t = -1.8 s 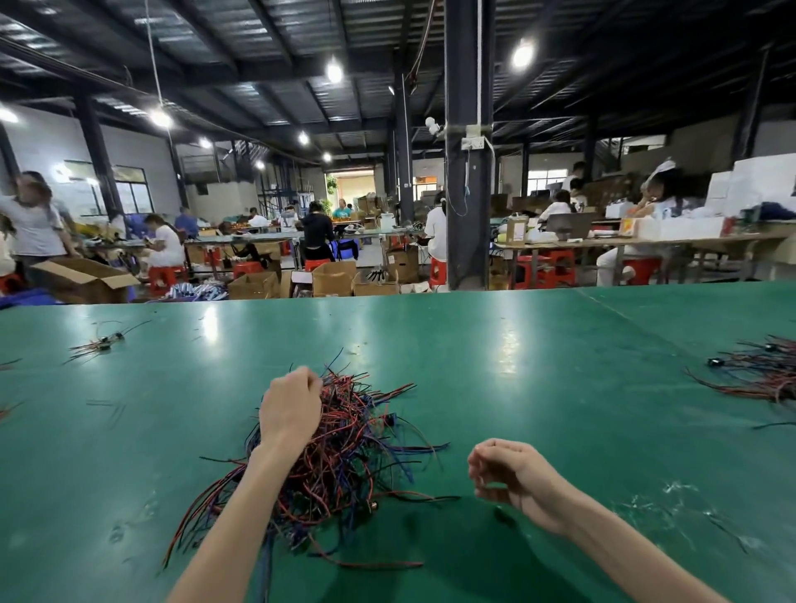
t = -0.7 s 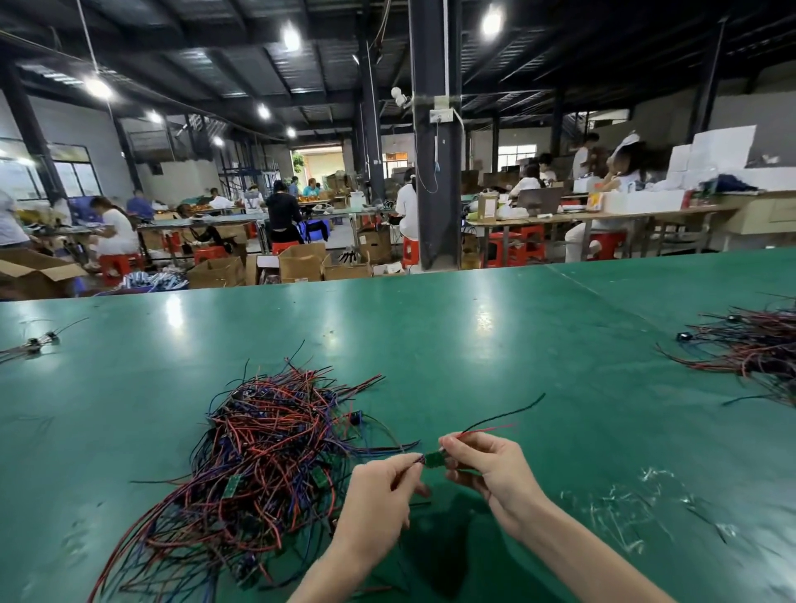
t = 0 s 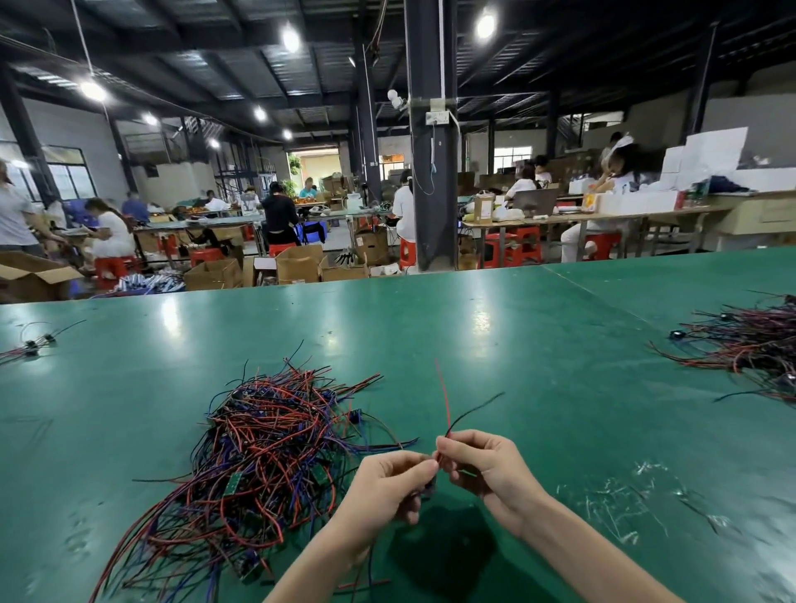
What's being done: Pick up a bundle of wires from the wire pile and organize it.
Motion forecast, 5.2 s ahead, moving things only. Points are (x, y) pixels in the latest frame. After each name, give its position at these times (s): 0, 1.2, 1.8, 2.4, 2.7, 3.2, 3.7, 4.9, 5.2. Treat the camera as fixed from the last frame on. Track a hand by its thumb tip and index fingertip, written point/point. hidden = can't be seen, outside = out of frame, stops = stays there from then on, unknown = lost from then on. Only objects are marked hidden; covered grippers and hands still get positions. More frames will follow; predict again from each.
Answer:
small circuit board with red, blue and black wires: (433, 463) (451, 513) (446, 515) (460, 523) (453, 519) (453, 523) (446, 519) (406, 449) (408, 452)
left hand: (436, 465)/(441, 474) (465, 516)/(471, 525) (454, 514)/(462, 520) (477, 501)/(486, 520) (461, 505)/(475, 521) (462, 499)/(472, 521) (460, 500)/(467, 515) (419, 456)/(423, 444) (422, 469)/(423, 441)
right hand: (434, 450)/(439, 450) (443, 450)/(455, 449) (450, 427)/(467, 436) (467, 428)/(480, 437) (478, 405)/(496, 420) (479, 407)/(498, 424) (481, 392)/(481, 416) (410, 477)/(404, 492) (413, 478)/(409, 492)

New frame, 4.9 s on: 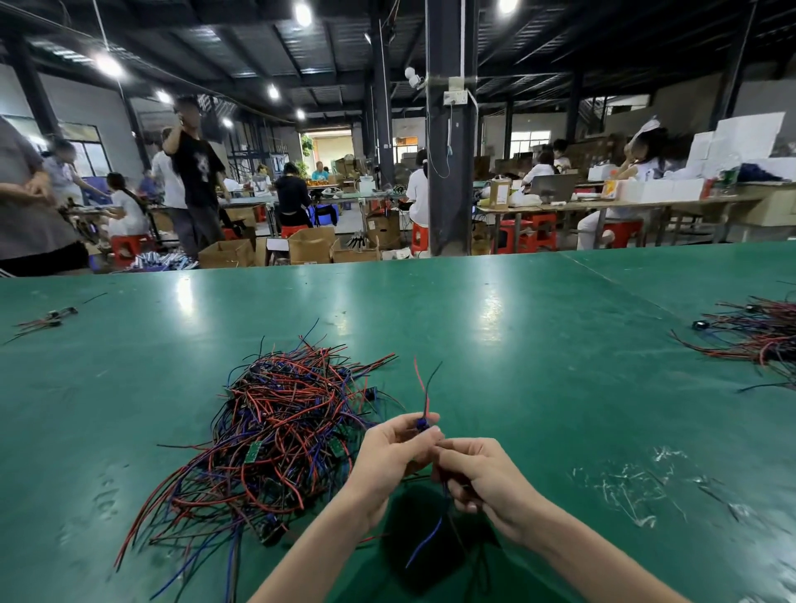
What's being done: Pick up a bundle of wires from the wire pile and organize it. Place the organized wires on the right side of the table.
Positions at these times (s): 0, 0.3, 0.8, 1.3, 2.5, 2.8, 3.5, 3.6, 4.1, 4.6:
small circuit board with red, blue and black wires: (424, 426) (425, 429) (393, 405) (365, 397) (361, 397) (365, 397) (420, 420) (440, 392) (544, 376) (545, 381)
left hand: (437, 434)/(441, 422) (439, 446)/(440, 419) (410, 418)/(405, 398) (382, 404)/(378, 387) (377, 402)/(372, 385) (381, 403)/(376, 386) (435, 434)/(428, 415) (438, 437)/(429, 419) (439, 439)/(440, 427) (442, 446)/(445, 435)
right hand: (427, 453)/(422, 467) (430, 454)/(426, 467) (414, 477)/(417, 483) (408, 495)/(412, 508) (420, 498)/(405, 504) (418, 508)/(408, 517) (435, 455)/(438, 465) (449, 423)/(450, 431) (558, 402)/(566, 396) (561, 391)/(567, 391)

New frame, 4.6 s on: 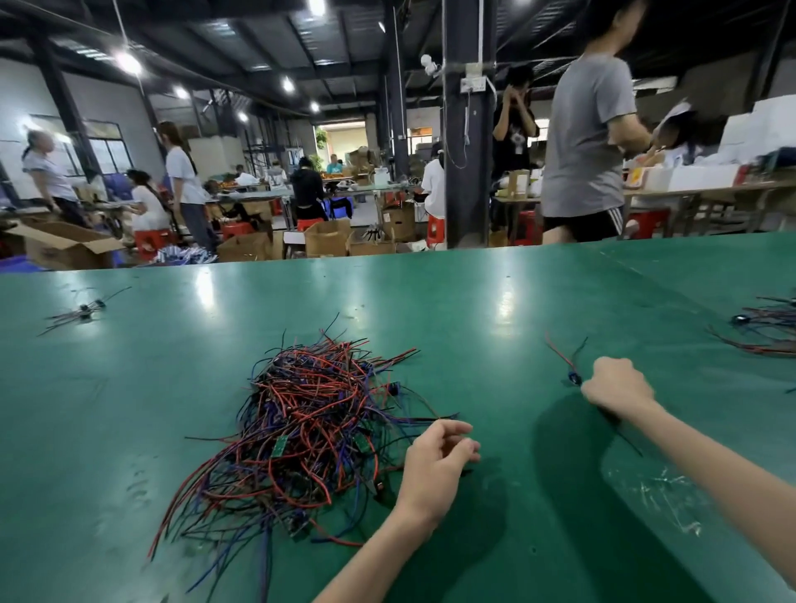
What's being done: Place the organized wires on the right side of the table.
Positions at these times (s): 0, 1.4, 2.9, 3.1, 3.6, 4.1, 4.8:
small circuit board with red, blue and black wires: hidden (426, 305) (477, 443) (476, 452) (478, 459) (473, 471) (475, 469)
left hand: (469, 443)/(473, 433) (414, 416)/(419, 405) (480, 442)/(487, 453) (478, 449)/(486, 458) stops
right hand: (593, 388)/(599, 388) (448, 300)/(440, 292) (474, 422)/(472, 431) (474, 420)/(472, 424) (465, 423)/(474, 434) (462, 425)/(474, 442) (469, 416)/(473, 429)

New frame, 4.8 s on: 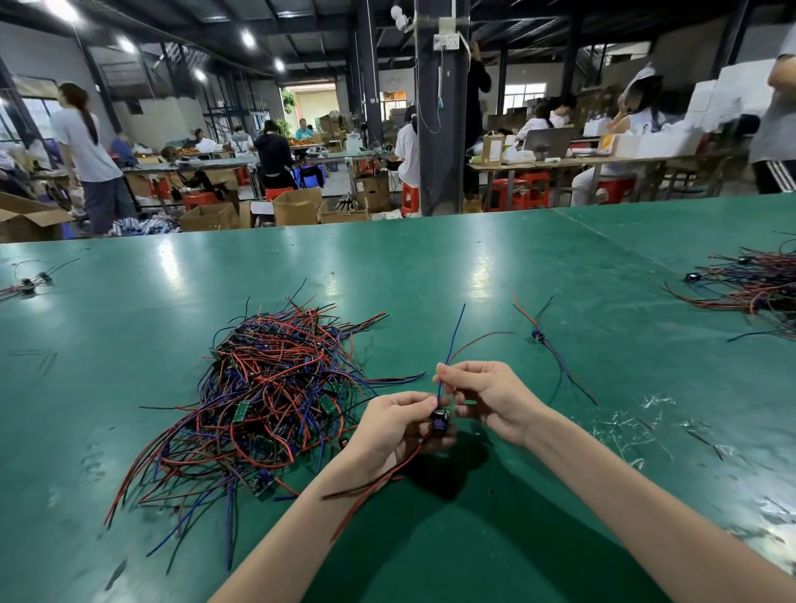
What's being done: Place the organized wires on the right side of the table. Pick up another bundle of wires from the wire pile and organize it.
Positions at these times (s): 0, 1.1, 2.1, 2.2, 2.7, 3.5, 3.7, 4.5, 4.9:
small circuit board with red, blue and black wires: (440, 423) (424, 398) (421, 269) stops
small circuit board with red, blue and black wires: hidden hidden hidden hidden (328, 337) (432, 357) (447, 378) (442, 403) (442, 411)
left hand: (438, 404)/(448, 407) (424, 388)/(417, 379) (419, 400)/(430, 396) (415, 404)/(428, 399) (413, 411)/(431, 400) (397, 368)/(389, 341) (417, 376)/(425, 367) (440, 386)/(440, 392) (440, 396)/(448, 397)
right hand: (433, 371)/(437, 384) (423, 396)/(419, 407) (366, 340)/(346, 327) (349, 348)/(321, 338) (330, 320)/(322, 316) (460, 322)/(452, 319) (471, 344)/(462, 338) (431, 378)/(431, 374) (429, 371)/(439, 379)

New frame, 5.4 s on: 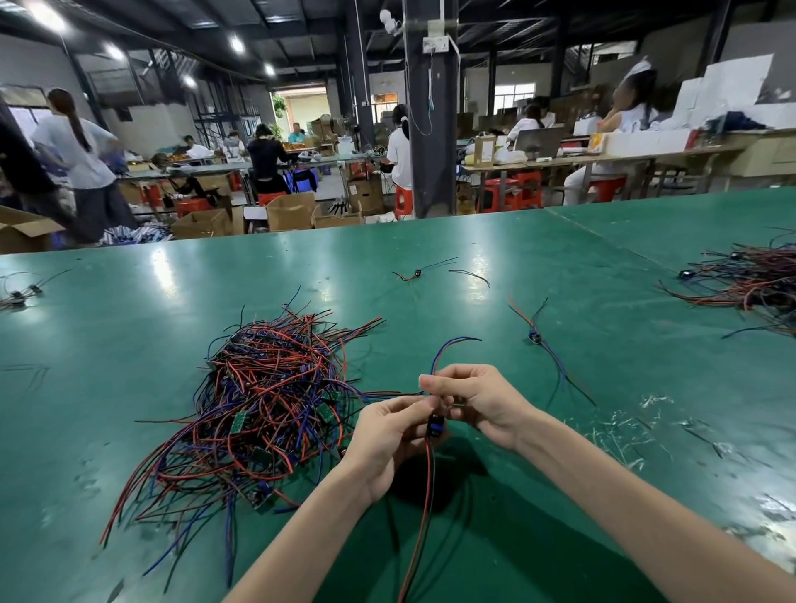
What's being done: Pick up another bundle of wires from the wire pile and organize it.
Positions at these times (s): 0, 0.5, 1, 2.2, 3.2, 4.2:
small circuit board with red, blue and black wires: (435, 425) (429, 426) (431, 426) (468, 457) (462, 448) (438, 424)
left hand: (437, 403)/(444, 403) (433, 403)/(438, 406) (434, 404)/(439, 413) (474, 432)/(475, 445) (464, 422)/(464, 436) (436, 400)/(446, 407)
right hand: (418, 385)/(431, 388) (416, 381)/(423, 391) (445, 365)/(448, 378) (485, 337)/(472, 348) (446, 364)/(453, 376) (420, 391)/(427, 398)

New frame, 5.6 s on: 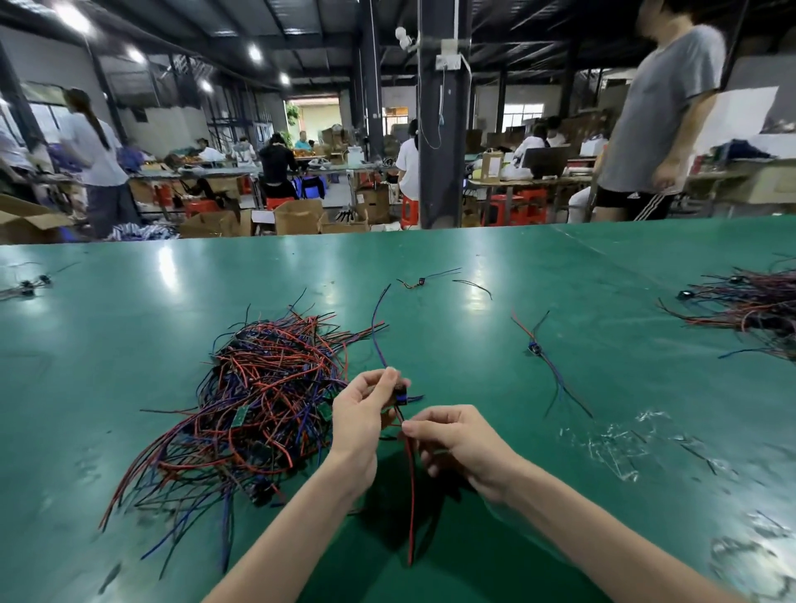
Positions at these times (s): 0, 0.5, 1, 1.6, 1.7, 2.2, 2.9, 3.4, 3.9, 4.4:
small circuit board with red, blue and black wires: (399, 398) (418, 390) (416, 379) (409, 366) (401, 361) (372, 349) (385, 353) (366, 347) (405, 362) (377, 354)
left hand: (394, 371)/(398, 376) (419, 390)/(420, 403) (424, 396)/(431, 396) (423, 381)/(418, 383) (413, 372)/(408, 374) (383, 359)/(385, 364) (396, 367)/(397, 371) (377, 356)/(378, 361) (417, 376)/(415, 381) (390, 364)/(389, 372)
right hand: (399, 429)/(407, 437) (417, 411)/(420, 419) (420, 404)/(423, 417) (415, 404)/(423, 418) (414, 415)/(420, 425) (403, 464)/(413, 474) (410, 422)/(419, 436) (416, 420)/(421, 462) (412, 410)/(421, 425) (393, 452)/(406, 471)

